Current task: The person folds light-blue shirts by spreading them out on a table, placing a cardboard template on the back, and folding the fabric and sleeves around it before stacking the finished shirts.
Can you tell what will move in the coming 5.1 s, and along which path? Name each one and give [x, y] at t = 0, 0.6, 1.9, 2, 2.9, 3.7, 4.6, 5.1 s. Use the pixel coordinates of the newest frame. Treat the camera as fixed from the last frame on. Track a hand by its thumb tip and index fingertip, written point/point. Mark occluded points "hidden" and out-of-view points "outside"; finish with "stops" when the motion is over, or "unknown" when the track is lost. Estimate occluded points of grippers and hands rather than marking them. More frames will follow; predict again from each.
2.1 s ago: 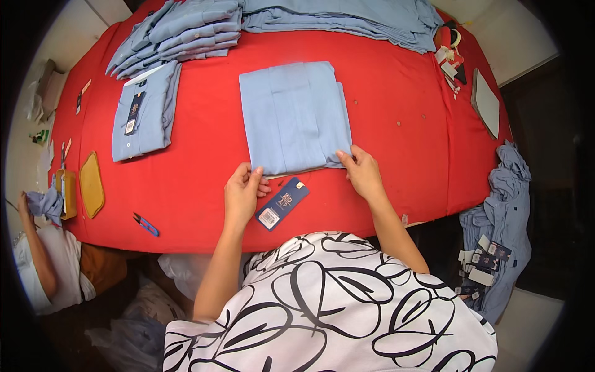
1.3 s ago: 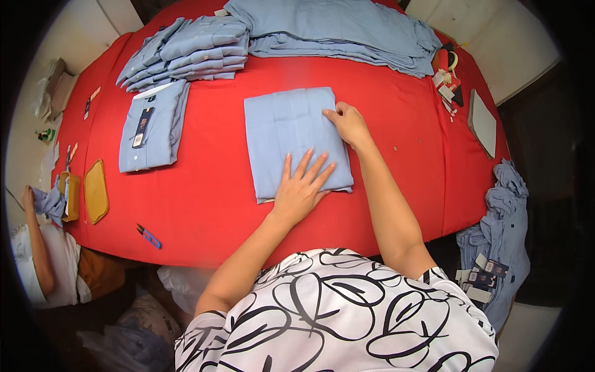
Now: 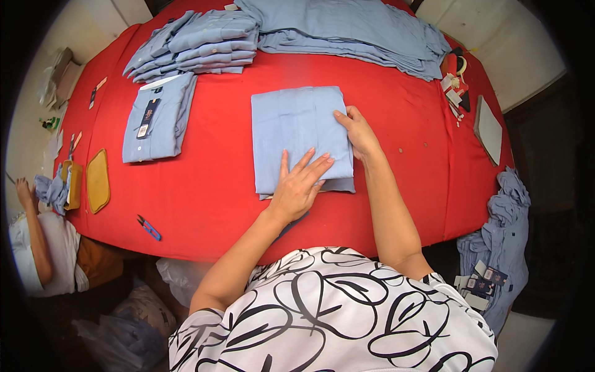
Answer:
folded light-blue shirt with navy tag: [301, 139] [296, 140] [290, 141] [290, 141] [290, 141] [296, 137] [265, 191] [159, 151]
left hand: [318, 182]/[332, 161] [330, 197]/[333, 173] [229, 288]/[235, 294] [234, 296]/[241, 301] [298, 336]/[304, 336] [264, 168]/[252, 168] [204, 158]/[202, 162] [116, 117]/[111, 117]
right hand: [334, 110]/[334, 114] [333, 118]/[344, 99] [323, 137]/[327, 115] [325, 137]/[329, 116] [335, 134]/[336, 111] [347, 177]/[337, 173] [312, 130]/[291, 129] [188, 95]/[175, 92]

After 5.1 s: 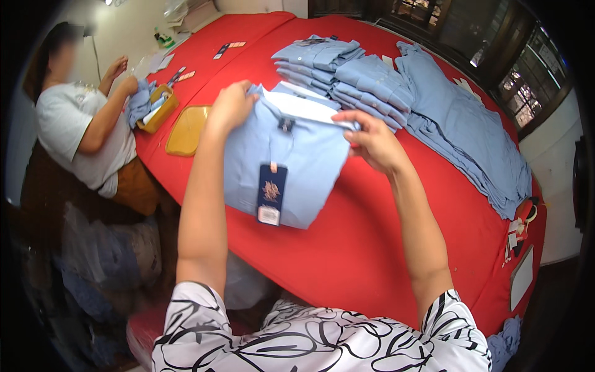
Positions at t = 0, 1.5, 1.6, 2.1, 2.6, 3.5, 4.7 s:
folded light-blue shirt with navy tag: [282, 158] [287, 119] stops
light-blue long-sleeved shirt: [465, 126] [477, 166] [467, 206] [425, 282] [380, 295] [272, 367] [403, 253]
left hand: [259, 98]/[251, 92] [340, 261]/[342, 256] [361, 259]/[364, 252] [401, 247]/[409, 234] [285, 314]/[280, 302] outside [357, 172]/[357, 159]
right hand: [346, 138]/[335, 124] [440, 234]/[441, 233] [433, 281]/[432, 280] [456, 285]/[454, 282] [358, 286]/[351, 281] [394, 362]/[394, 357] [478, 237]/[486, 227]

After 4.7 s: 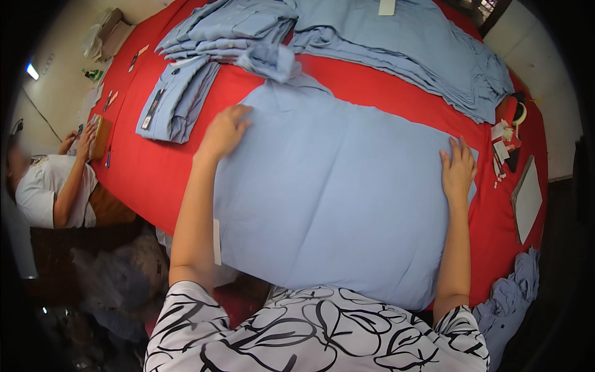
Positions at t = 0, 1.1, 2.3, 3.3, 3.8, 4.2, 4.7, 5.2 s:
light-blue long-sleeved shirt: [335, 191] [314, 205] [335, 203] [342, 174] [334, 175] stops
beige cardboard template sheet: [527, 199] [527, 199] [527, 199] [527, 199] [532, 202] [538, 194] [300, 116] [227, 178]
left hand: [246, 118]/[244, 104] [156, 187]/[151, 170] [196, 218]/[185, 201] [255, 110]/[243, 88] [245, 139]/[230, 120] [228, 178]/[214, 158] [204, 213]/[192, 200] [189, 215]/[180, 206]
right hand: [445, 149]/[454, 135] [445, 220]/[460, 208] [447, 289]/[450, 285] [442, 140]/[455, 129] [516, 187]/[523, 189] [544, 195]/[544, 189] [440, 164]/[430, 133] [282, 133]/[274, 128]

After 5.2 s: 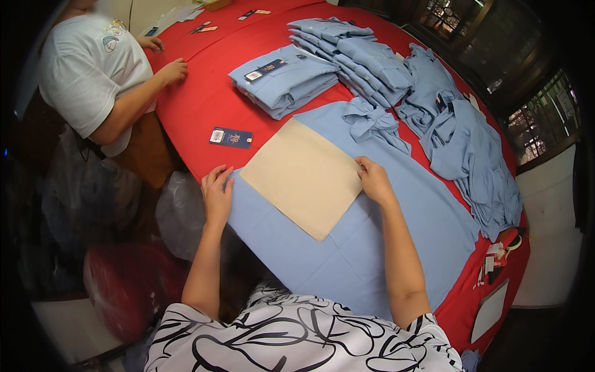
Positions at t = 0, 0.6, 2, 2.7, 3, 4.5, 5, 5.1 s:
light-blue long-sleeved shirt: [358, 228] [358, 228] [356, 235] [365, 258] [359, 259] [327, 274] [335, 274] [332, 269]
beige cardboard template sheet: [303, 177] [301, 182] [266, 159] stops
left hand: [232, 182]/[230, 169] [304, 193]/[295, 165] [284, 186]/[280, 157] [287, 198]/[296, 170] [279, 200]/[294, 171] [279, 206]/[281, 190] [279, 206]/[284, 182] [280, 205]/[286, 180]
right hand: [360, 170]/[354, 163] [358, 181]/[356, 170] [365, 199]/[358, 182] [436, 318]/[445, 304] [436, 279]/[451, 276] [357, 242]/[362, 236] [367, 261]/[384, 253] [378, 253]/[396, 242]

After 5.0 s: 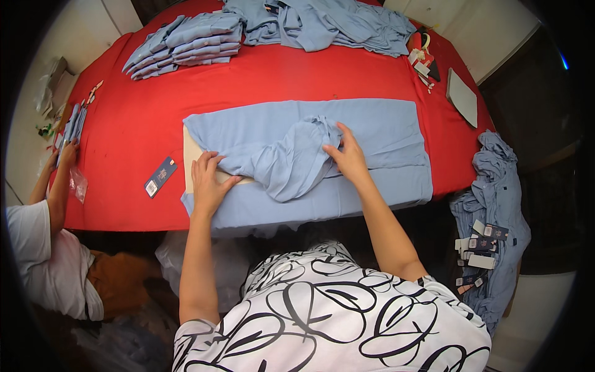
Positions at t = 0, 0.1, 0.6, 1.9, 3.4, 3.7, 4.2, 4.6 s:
light-blue long-sleeved shirt: [311, 160] [308, 159] [306, 162] [301, 163] [319, 142] [312, 142] [321, 140] [293, 140]
left hand: [236, 180]/[221, 161] [236, 179]/[221, 158] [239, 179]/[220, 159] [230, 171]/[221, 155] [198, 139]/[193, 135] [194, 144]/[188, 144] [197, 145]/[190, 147] [203, 147]/[195, 138]
right hand: [331, 145]/[336, 129] [332, 133]/[334, 113] [329, 237]/[326, 235] [297, 233]/[300, 223] [426, 149]/[424, 143] [403, 106]/[409, 108] [407, 138]/[408, 128] [388, 103]/[388, 94]

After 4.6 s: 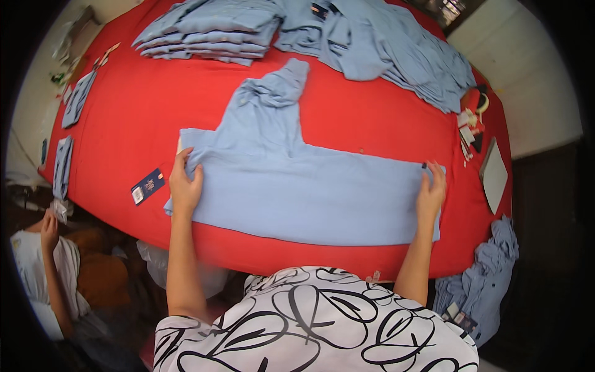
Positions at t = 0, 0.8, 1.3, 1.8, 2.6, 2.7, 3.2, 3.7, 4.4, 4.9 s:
light-blue long-sleeved shirt: [297, 191] [277, 187] [295, 191] [314, 195] [318, 193] [309, 192] [292, 187] [288, 189] stops
left hand: [198, 165]/[191, 151] [199, 164]/[193, 149] [194, 164]/[192, 154] [295, 203]/[289, 172] [339, 214]/[346, 187] [336, 209]/[341, 182] [326, 203]/[318, 181] [318, 238]/[315, 222] [360, 233]/[382, 223] [367, 246]/[378, 230]
right hand: [420, 173]/[423, 163] [303, 117]/[286, 95] [343, 214]/[351, 194] [412, 205]/[425, 195] [431, 205]/[438, 196] [393, 206]/[401, 191] [336, 225]/[335, 210] [384, 206]/[387, 200] [394, 188]/[393, 188] [392, 185]/[395, 190]

